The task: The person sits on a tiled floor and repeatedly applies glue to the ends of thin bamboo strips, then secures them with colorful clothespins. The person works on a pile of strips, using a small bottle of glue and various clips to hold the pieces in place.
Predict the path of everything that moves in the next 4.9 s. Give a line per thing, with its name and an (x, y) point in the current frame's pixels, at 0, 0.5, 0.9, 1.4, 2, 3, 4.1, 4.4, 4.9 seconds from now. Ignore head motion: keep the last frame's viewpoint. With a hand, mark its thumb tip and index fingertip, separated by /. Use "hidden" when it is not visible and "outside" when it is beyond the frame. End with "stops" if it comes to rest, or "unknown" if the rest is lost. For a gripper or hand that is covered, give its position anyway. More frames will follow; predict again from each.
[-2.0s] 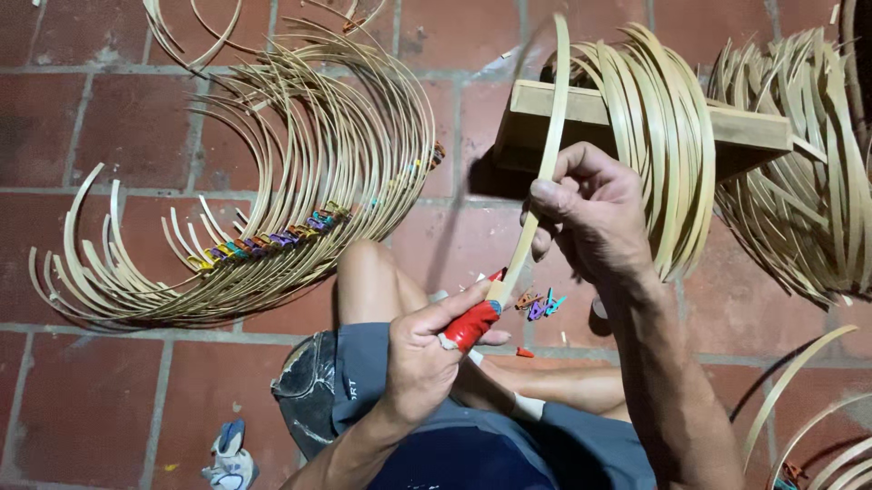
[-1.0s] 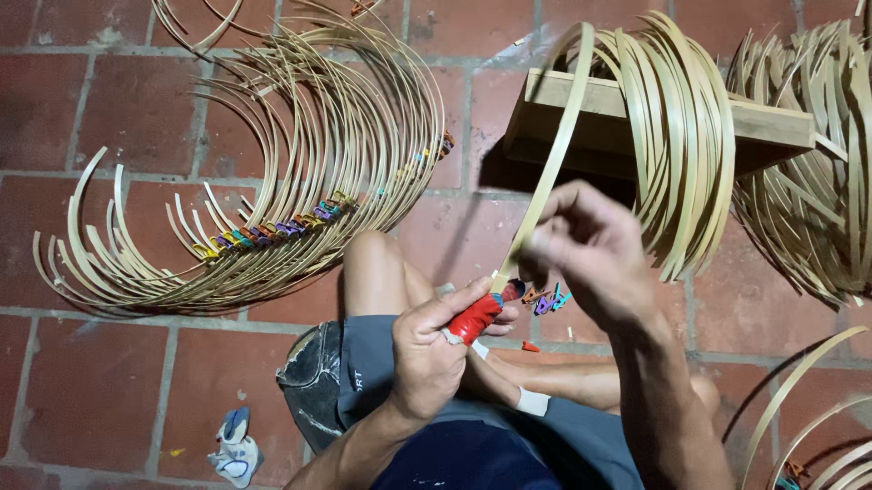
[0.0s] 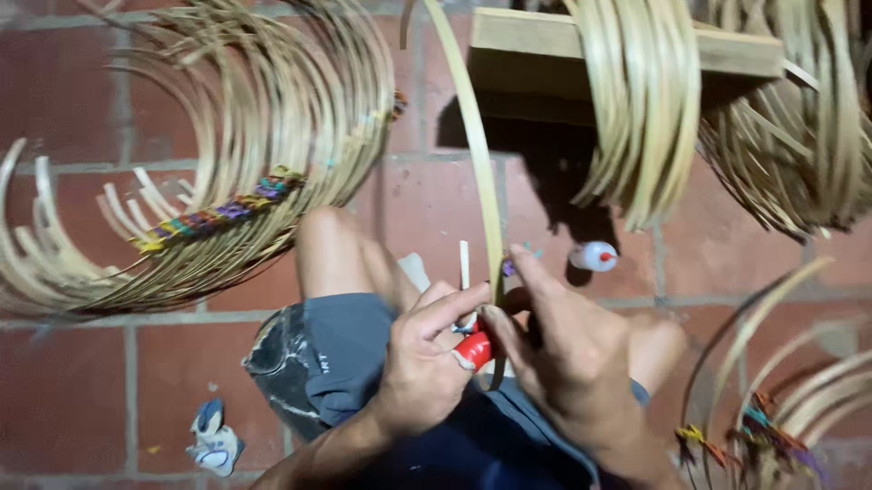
curved bamboo strip: (476, 139) (464, 153) (492, 166) (545, 168) (566, 170) (545, 176) (531, 171) (547, 181) (548, 170)
curved bamboo strip: (496, 374) (491, 379) (497, 393) (517, 400) (529, 401) (515, 406) (501, 403) (506, 415) (499, 403)
small glue bottle with red nozzle: (593, 256) (593, 256) (612, 267) (659, 344) (667, 337) (650, 270) (621, 261) stops
teal clothespin: (541, 268) (541, 268) (541, 268) (541, 268) (541, 268) (541, 268) (570, 309) (563, 363) (557, 357)
left hand: (490, 336)/(490, 288) (474, 347)/(480, 292) (497, 363)/(495, 309) (537, 366)/(533, 311) (553, 369)/(561, 318) (535, 371)/(532, 321) (517, 371)/(517, 327) (523, 384)/(525, 341) (513, 376)/(515, 335)
right hand: (485, 310)/(510, 239) (581, 284)/(616, 279) (584, 266)/(613, 255) (635, 383)/(663, 311) (647, 378)/(654, 304) (631, 276)/(666, 260) (590, 328)/(579, 305) (586, 387)/(569, 348) (600, 320)/(578, 282)

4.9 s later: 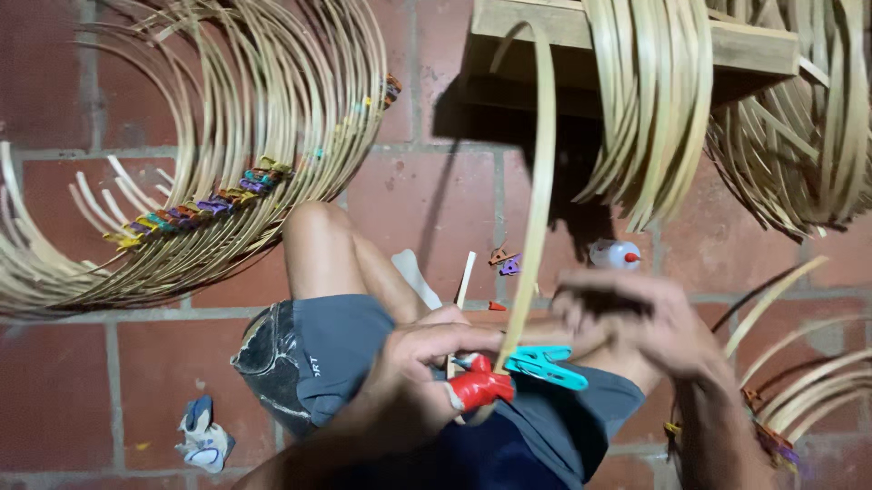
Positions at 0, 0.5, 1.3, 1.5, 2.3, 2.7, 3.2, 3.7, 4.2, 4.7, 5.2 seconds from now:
curved bamboo strip: (544, 166) (531, 169) (559, 143) (533, 137) outside (145, 95) hidden hidden hidden hidden hidden
curved bamboo strip: (482, 412) (479, 431) (431, 400) (424, 391) outside outside hidden hidden hidden hidden hidden
teal clothespin: (545, 366) (557, 383) (532, 435) (512, 418) (6, 153) (144, 232) hidden hidden hidden hidden hidden
purple clothespin: (511, 265) (525, 278) (386, 405) (335, 418) outside (92, 230) (117, 235) stops
curved bamboo strip: hidden hidden hidden hidden hidden hidden hidden (624, 94) (532, 61) (437, 240) (453, 294)
left hand: (498, 385)/(502, 341) (487, 413)/(494, 360) (488, 416)/(478, 394) (475, 403)/(473, 385) outside (113, 249)/(129, 242) (144, 254)/(156, 235) (293, 257)/(290, 229) (445, 172)/(462, 168) (449, 6)/outside (436, 289)/(450, 243)
right hand: (591, 323)/(571, 281) (518, 274)/(531, 287) (492, 373)/(463, 347) (471, 354)/(381, 278) (529, 265)/(530, 255) (523, 288)/(523, 281) (563, 250)/(563, 245) (594, 126)/(615, 140) (553, 179)/(558, 175) (567, 225)/(571, 221) (647, 113)/(646, 129)

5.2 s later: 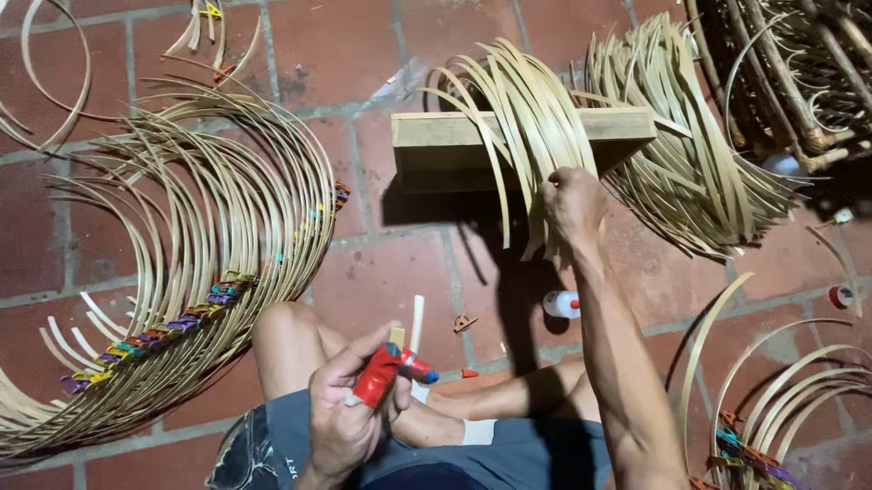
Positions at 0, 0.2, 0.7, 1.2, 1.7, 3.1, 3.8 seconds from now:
curved bamboo strip: (399, 374) (402, 403) (428, 372) (383, 367) (368, 352) (429, 458) (439, 410)
curved bamboo strip: (545, 143) (538, 97) (484, 178) (387, 205) (412, 212) (414, 239) (388, 254)
left hand: (383, 373)/(390, 327) (389, 372)/(395, 331) (416, 409)/(417, 355) (382, 410)/(373, 359) (397, 404)/(389, 364) (435, 418)/(432, 369) (432, 407)/(430, 369)
right hand: (551, 179)/(555, 192) (553, 183)/(558, 187) (482, 193)/(487, 190) (391, 229)/(395, 230) (402, 371)/(389, 299) (438, 395)/(473, 342) (438, 422)/(450, 412)

